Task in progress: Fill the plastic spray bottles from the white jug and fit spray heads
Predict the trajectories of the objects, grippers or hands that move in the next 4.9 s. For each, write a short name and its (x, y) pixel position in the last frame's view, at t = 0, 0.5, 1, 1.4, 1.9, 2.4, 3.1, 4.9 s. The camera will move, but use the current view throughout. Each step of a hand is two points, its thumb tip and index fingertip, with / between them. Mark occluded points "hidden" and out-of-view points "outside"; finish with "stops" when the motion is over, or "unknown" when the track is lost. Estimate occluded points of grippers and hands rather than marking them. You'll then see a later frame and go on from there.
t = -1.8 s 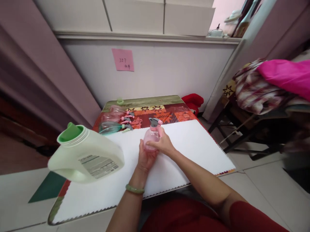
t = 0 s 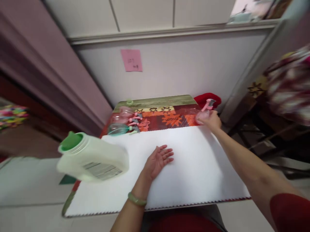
teal plastic bottle: (118, 130) (118, 130) (118, 130) (150, 129) (166, 140) (167, 142) (169, 143) (157, 132)
grey and green spray head: (134, 129) (134, 129) (134, 129) (151, 117) (173, 122) (179, 125) (180, 126) (198, 136)
left hand: (158, 146)/(166, 147) (149, 136)/(146, 134) (132, 137)/(135, 135) (148, 121)/(150, 122) (172, 146)/(157, 131) (170, 151)/(164, 137) (173, 152)/(161, 138) (163, 140)/(152, 130)
right hand: (198, 120)/(208, 114) (197, 122)/(203, 120) (173, 131)/(173, 132) (168, 133)/(169, 128) (171, 129)/(168, 130) (176, 126)/(173, 130) (178, 126)/(175, 131) (203, 138)/(204, 129)

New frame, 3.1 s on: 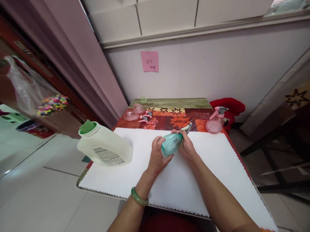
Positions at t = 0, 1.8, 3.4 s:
teal plastic bottle: (171, 144) (162, 132) (165, 133)
grey and green spray head: (186, 129) (205, 143) (204, 144)
left hand: (174, 154)/(164, 138) (168, 140)/(159, 129) unknown
right hand: (183, 129)/(180, 133) (210, 147)/(214, 137) (161, 138)/(171, 126)

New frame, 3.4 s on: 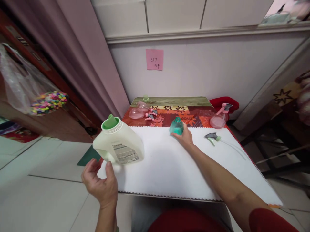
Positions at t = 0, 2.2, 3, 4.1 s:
white jug with green spout: (119, 144) (129, 146) (129, 137) (132, 131)
right hand: (172, 133)/(180, 122) (153, 138)/(154, 131) (167, 122)/(159, 120) (170, 120)/(165, 117)

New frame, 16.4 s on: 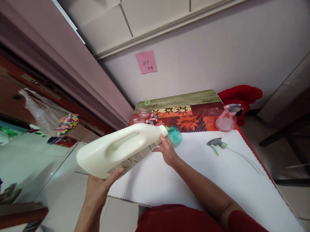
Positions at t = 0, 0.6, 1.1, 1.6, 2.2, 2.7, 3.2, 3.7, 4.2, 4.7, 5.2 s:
white jug with green spout: (121, 151) (121, 151) (121, 151) (121, 151) (121, 151) (121, 151) (121, 151) (122, 151) (134, 153) (126, 154) (120, 156)
left hand: (123, 166)/(115, 154) (123, 166)/(115, 154) (122, 167)/(114, 153) (122, 167)/(113, 153) (122, 167)/(113, 153) (123, 167)/(112, 152) (122, 167)/(113, 153) (123, 166)/(114, 152) (126, 169)/(120, 159) (116, 162)/(112, 160) (112, 174)/(98, 171)
right hand: (160, 135)/(157, 130) (160, 134)/(157, 130) (160, 134)/(157, 130) (160, 134)/(157, 131) (160, 134)/(157, 131) (160, 134)/(157, 131) (160, 134)/(157, 130) (159, 135)/(157, 130) (146, 148)/(153, 132) (149, 158)/(150, 144) (219, 144)/(221, 139)

